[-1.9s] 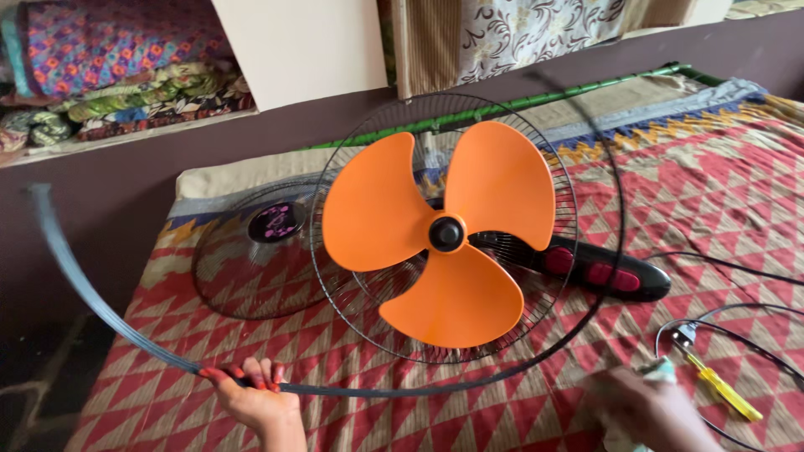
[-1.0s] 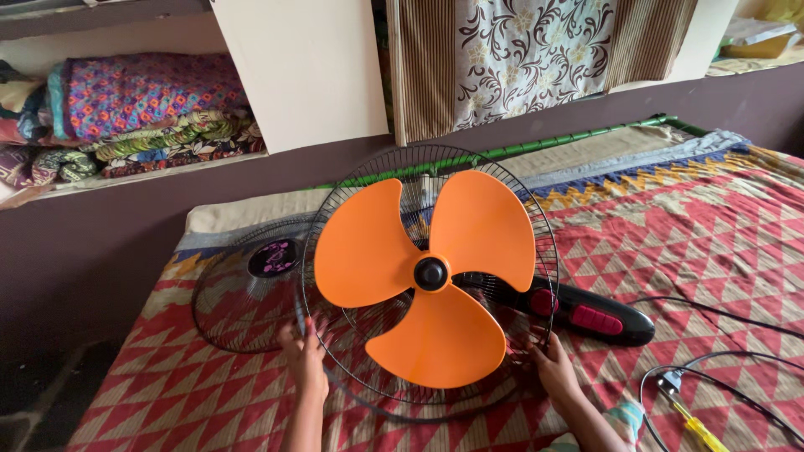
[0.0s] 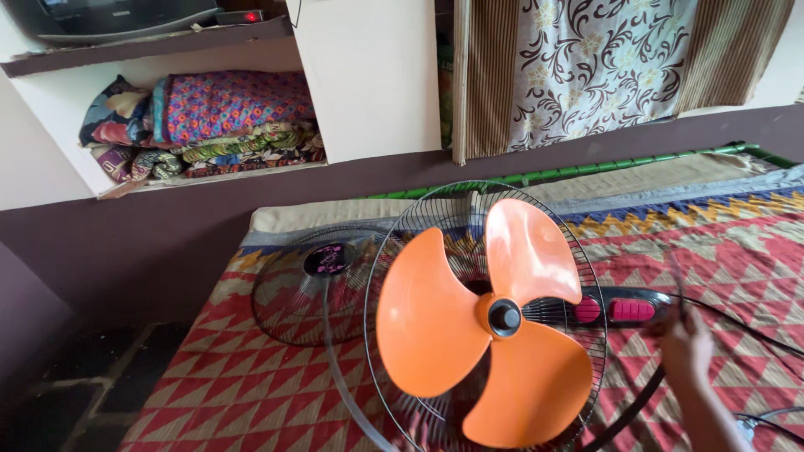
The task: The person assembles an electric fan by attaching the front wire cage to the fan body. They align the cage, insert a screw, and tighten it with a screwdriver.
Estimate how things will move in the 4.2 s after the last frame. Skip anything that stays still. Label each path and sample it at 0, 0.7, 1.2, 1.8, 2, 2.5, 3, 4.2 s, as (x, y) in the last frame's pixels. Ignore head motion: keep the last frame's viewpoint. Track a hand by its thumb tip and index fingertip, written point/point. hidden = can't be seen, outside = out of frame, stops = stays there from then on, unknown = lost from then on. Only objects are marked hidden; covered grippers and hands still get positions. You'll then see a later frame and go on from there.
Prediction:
black plastic rim ring: (643, 399) (659, 327) (595, 215) (555, 198) (552, 197) (548, 206) (565, 219) (597, 260)
left hand: (382, 387)/(375, 386) (365, 277)/(302, 214) (387, 256)/(382, 250) (398, 216)/(389, 225) (399, 216)/(390, 228) (397, 227)/(387, 236) (396, 228)/(389, 234) (393, 236)/(389, 212)
right hand: (673, 306)/(662, 310) (649, 225)/(626, 225) (618, 240)/(620, 236) (585, 222)/(582, 212) (580, 220)/(577, 209) (572, 228)/(568, 218) (592, 262)/(589, 247) (611, 378)/(609, 375)

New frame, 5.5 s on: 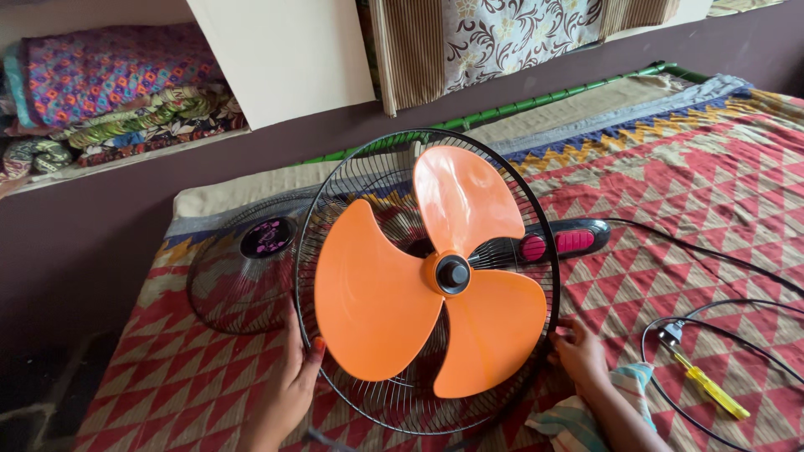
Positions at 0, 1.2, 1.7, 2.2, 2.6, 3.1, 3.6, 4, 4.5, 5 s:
black plastic rim ring: (534, 201) (531, 198) (531, 199) (531, 199) (528, 200) (524, 202) (524, 201) (527, 200) (520, 201) (513, 201)
left hand: (318, 336)/(288, 298) (319, 343)/(297, 309) (320, 338)/(293, 309) (321, 342)/(295, 313) (321, 342)/(300, 320) (317, 343)/(320, 359) (308, 346)/(311, 341) (306, 356)/(313, 349) stops
right hand: (550, 332)/(553, 318) (541, 416)/(525, 397) (540, 417)/(519, 393) (540, 413)/(518, 388) (532, 413)/(517, 392) (487, 440)/(474, 416) (490, 438)/(475, 414) (489, 438)/(474, 412) (449, 431)/(448, 402) (342, 406)/(346, 393)

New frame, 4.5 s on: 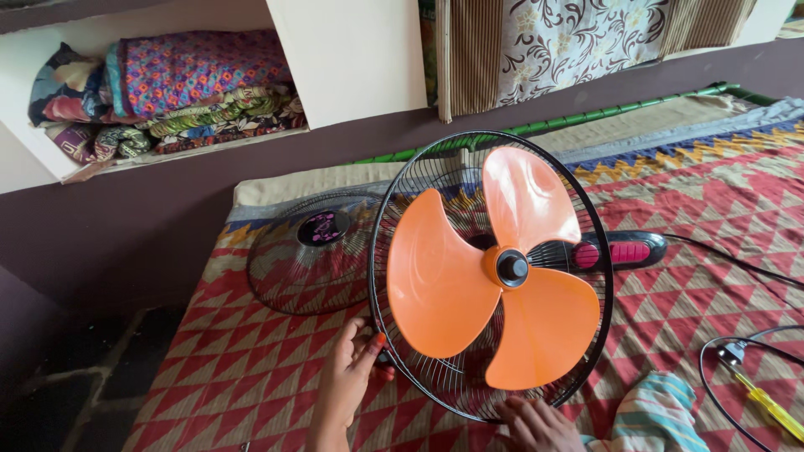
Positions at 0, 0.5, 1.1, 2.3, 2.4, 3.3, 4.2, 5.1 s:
black plastic rim ring: (589, 203) (587, 201) (586, 201) (583, 201) (585, 201) (586, 200) (375, 237) (545, 156)
right hand: (499, 425)/(500, 396) (406, 383)/(412, 370) (407, 379)/(409, 359) (402, 383)/(403, 364) (402, 383)/(404, 364) (405, 379)/(404, 357) (435, 142)/(424, 140) (459, 130)/(443, 125)

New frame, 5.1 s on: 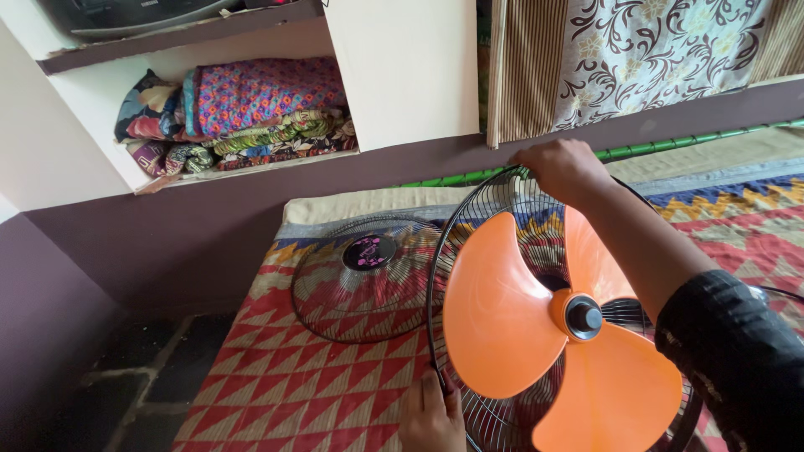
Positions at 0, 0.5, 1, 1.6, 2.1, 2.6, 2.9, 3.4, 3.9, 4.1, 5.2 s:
black plastic rim ring: (641, 200) (640, 197) (435, 259) (436, 259) (435, 263) (639, 201) (659, 209) (679, 218) (675, 213) (667, 211) (661, 218)
left hand: (444, 377)/(430, 372) (443, 377)/(430, 372) (441, 377)/(429, 371) (442, 375)/(428, 371) (442, 378)/(428, 371) (446, 383)/(425, 367) (449, 373)/(405, 302) (459, 238)/(449, 236) (441, 314)/(425, 294) (435, 324)/(417, 289) (445, 391)/(416, 345)

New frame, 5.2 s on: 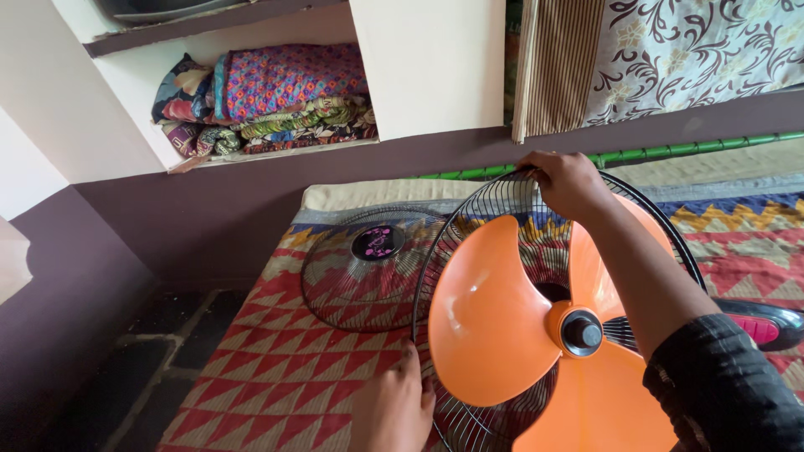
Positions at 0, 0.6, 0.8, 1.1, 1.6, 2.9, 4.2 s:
black plastic rim ring: (673, 230) (673, 232) (675, 232) (674, 230) (704, 257) (723, 262) (737, 286)
left hand: (426, 389)/(403, 340) (412, 384)/(401, 351) (418, 381)/(402, 346) (422, 386)/(400, 347) (427, 380)/(403, 351) (413, 380)/(394, 351) (435, 385)/(413, 356)
right hand: (535, 173)/(521, 162) (532, 174)/(520, 161) (532, 174)/(520, 160) (542, 171)/(523, 162) (634, 184)/(619, 174) (733, 323)/(735, 312) outside/(751, 425)

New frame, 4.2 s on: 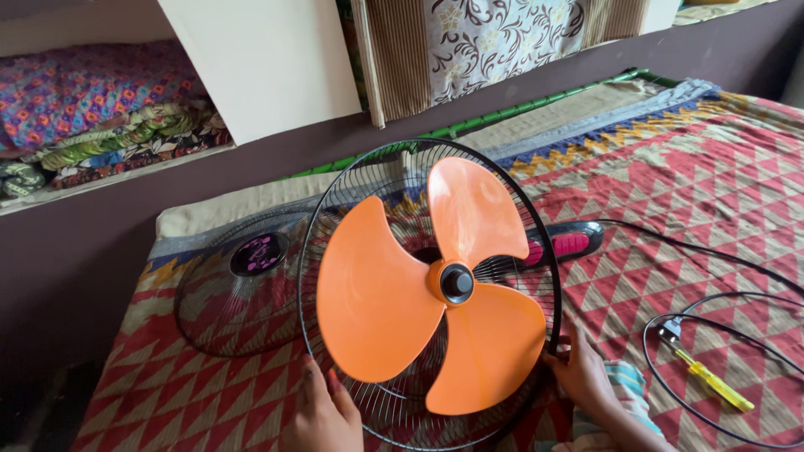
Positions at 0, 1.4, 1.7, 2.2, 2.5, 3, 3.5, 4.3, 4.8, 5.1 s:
black plastic rim ring: (535, 216) (526, 201) (525, 202) (523, 203) (523, 205) (528, 204) (524, 203) (509, 190) (505, 186) (503, 184)
electric fan with orange blades: (456, 282) (457, 279) (458, 279) (455, 279) (454, 280) (456, 278) (456, 280) (443, 260) stops
left hand: (332, 376)/(304, 357) (339, 379)/(311, 353) (340, 381)/(312, 355) (339, 378)/(309, 357) (337, 381)/(309, 355) (339, 381)/(306, 353) (329, 382)/(309, 356) (315, 321)/(306, 303) (321, 355)/(304, 318) (332, 356)/(310, 320)
right hand: (546, 356)/(568, 312) outside/(440, 449) (444, 449)/outside outside/(440, 445) (440, 449)/(436, 441) outside/(431, 436) outside/(430, 439) (412, 409)/(400, 392) (406, 407)/(399, 394) (402, 405)/(396, 392)

